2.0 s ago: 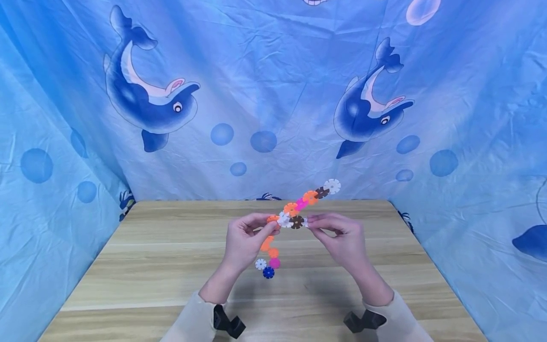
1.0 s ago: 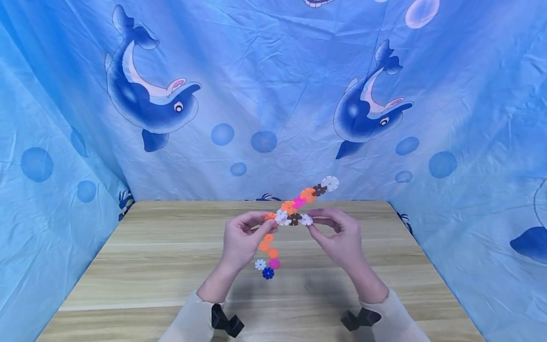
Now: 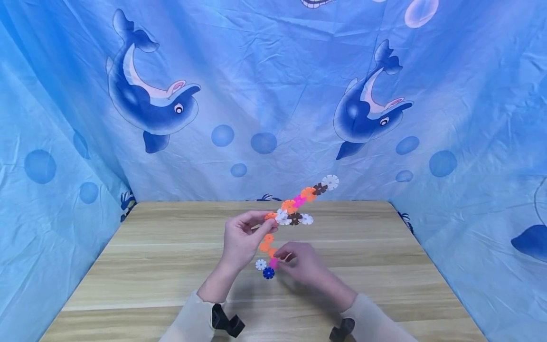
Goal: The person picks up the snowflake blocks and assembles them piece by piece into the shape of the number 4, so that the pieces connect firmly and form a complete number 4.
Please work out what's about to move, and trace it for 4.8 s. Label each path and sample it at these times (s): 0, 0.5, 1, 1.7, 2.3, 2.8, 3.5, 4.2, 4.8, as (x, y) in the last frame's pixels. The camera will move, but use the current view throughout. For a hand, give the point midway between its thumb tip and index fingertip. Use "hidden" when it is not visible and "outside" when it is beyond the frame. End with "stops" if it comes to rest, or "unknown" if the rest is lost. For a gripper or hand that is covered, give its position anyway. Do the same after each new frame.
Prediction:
pink snowflake block: (274, 263) (274, 264) (281, 272) (288, 265) (311, 228) (320, 218) (320, 222) stops
right hand: (270, 264) (267, 278) (275, 279) (283, 272) (305, 231) (316, 219) (316, 222) stops

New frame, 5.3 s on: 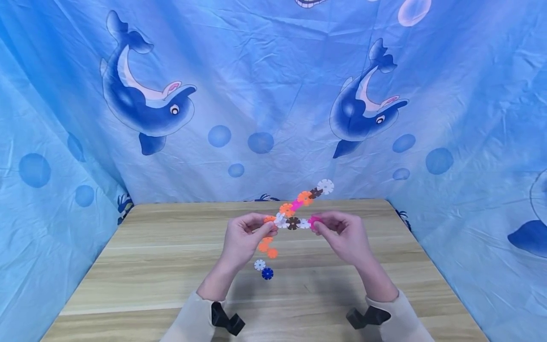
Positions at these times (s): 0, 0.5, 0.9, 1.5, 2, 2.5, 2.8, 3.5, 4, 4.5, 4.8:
multicolored snowflake block assembly: (293, 208) (294, 206) (292, 207) (279, 209) (276, 211) (278, 213) stops
pink snowflake block: (315, 223) (316, 219) (313, 219) (300, 217) (298, 217) (299, 220) stops
blue snowflake block: (267, 274) (267, 274) (267, 274) (267, 274) (267, 274) (267, 274) (270, 276) (281, 273) (301, 245) (313, 224) (316, 221)
white snowflake block: (304, 223) (305, 220) (302, 220) (289, 219) (287, 220) (288, 221) stops
right hand: (309, 224) (310, 219) (306, 220) (288, 231) (273, 255) (264, 277) (262, 281) (273, 279) (294, 247) (309, 224) (313, 221)

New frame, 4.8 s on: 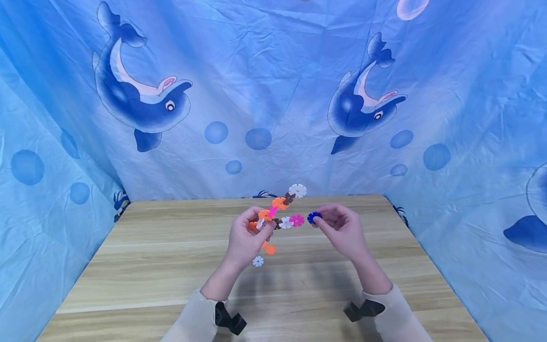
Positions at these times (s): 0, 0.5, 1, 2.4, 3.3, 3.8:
right hand: (312, 218) (310, 225) (306, 230) (307, 232) (278, 240) (263, 256)

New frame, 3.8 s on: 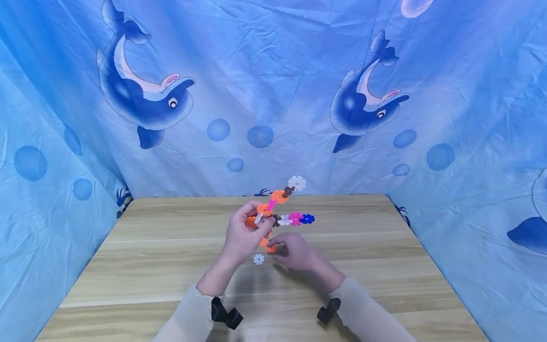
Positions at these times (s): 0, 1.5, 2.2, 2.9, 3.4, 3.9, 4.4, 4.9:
multicolored snowflake block assembly: (276, 207) (277, 209) (276, 210) (276, 209) (277, 211) (279, 209) (285, 207) (290, 210)
pink snowflake block: (296, 219) (297, 221) (295, 221) (294, 221) (295, 222) (296, 219) (301, 218) (306, 212)
blue snowflake block: (307, 219) (308, 221) (307, 222) (306, 221) (307, 222) (307, 219) (312, 217) (316, 205)
orange snowflake block: (271, 248) (300, 235) (319, 218) (325, 218) (320, 221) (321, 218) (325, 214) (328, 200)
white snowflake block: (285, 219) (286, 222) (284, 223) (283, 222) (284, 223) (286, 220) (290, 220) (298, 219)
left hand: (267, 217) (269, 218) (268, 219) (268, 219) (267, 220) (270, 219) (275, 217) (286, 221)
right hand: (264, 254) (291, 242) (312, 217) (318, 217) (314, 219) (316, 218) (319, 214) (321, 199)

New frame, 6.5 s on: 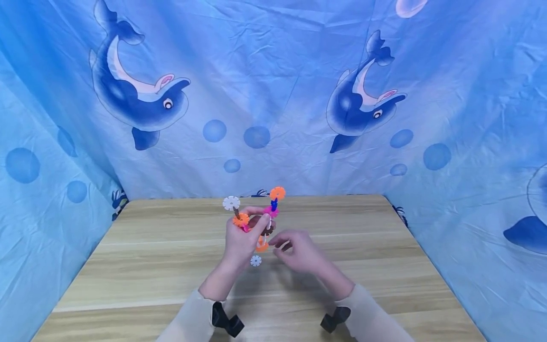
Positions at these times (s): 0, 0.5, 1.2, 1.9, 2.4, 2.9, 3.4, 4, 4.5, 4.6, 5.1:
pink snowflake block: (271, 213) (269, 211) (272, 211) (274, 209) (274, 210) (278, 212) (281, 213) (282, 216) (284, 217) (283, 217) (275, 211)
blue snowflake block: (274, 204) (272, 203) (275, 203) (277, 201) (278, 200) (281, 202) (283, 204) (284, 206) (285, 207) (284, 207) (277, 203)
orange snowflake block: (277, 194) (276, 192) (279, 193) (282, 190) (282, 190) (285, 192) (287, 194) (288, 196) (290, 198) (289, 197) (280, 192)
white snowflake block: (256, 260) (258, 261) (273, 263) (283, 261) (293, 230) (295, 215) (294, 218) (291, 220) (291, 220) (290, 220) (286, 216)
left hand: (264, 215) (262, 215) (265, 214) (267, 213) (268, 212) (271, 213) (274, 214) (275, 218) (277, 219) (275, 219) (267, 215)
right hand: (266, 250) (257, 266) (262, 270) (273, 266) (285, 233) (289, 219) (288, 220) (287, 223) (287, 224) (286, 224) (282, 218)

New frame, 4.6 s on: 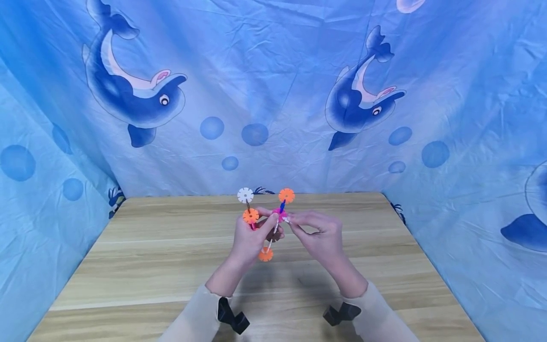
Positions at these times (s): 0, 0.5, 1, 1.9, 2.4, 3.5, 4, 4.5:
multicolored snowflake block assembly: (266, 222) (258, 219) stops
pink snowflake block: (280, 216) (273, 210) (268, 210) (266, 209) (268, 211) stops
blue snowflake block: (282, 206) (275, 201) (270, 200) (269, 200) (271, 202) stops
orange snowflake block: (286, 196) (278, 191) (274, 190) (272, 189) (274, 191) stops
white snowflake block: (287, 219) (283, 215) (278, 213) (277, 213) (279, 215) stops
orange snowflake block: hidden hidden hidden hidden (266, 252) (280, 239) (289, 225) (296, 218)
white snowflake block: (276, 226) (269, 221) (265, 221) (264, 220) (265, 223) stops
left hand: (273, 218) (265, 213) (260, 212) (258, 212) (259, 212) (262, 212) stops
right hand: (284, 223) (280, 217) (267, 227) (254, 255) (257, 259) (272, 241) (281, 224) (291, 215)

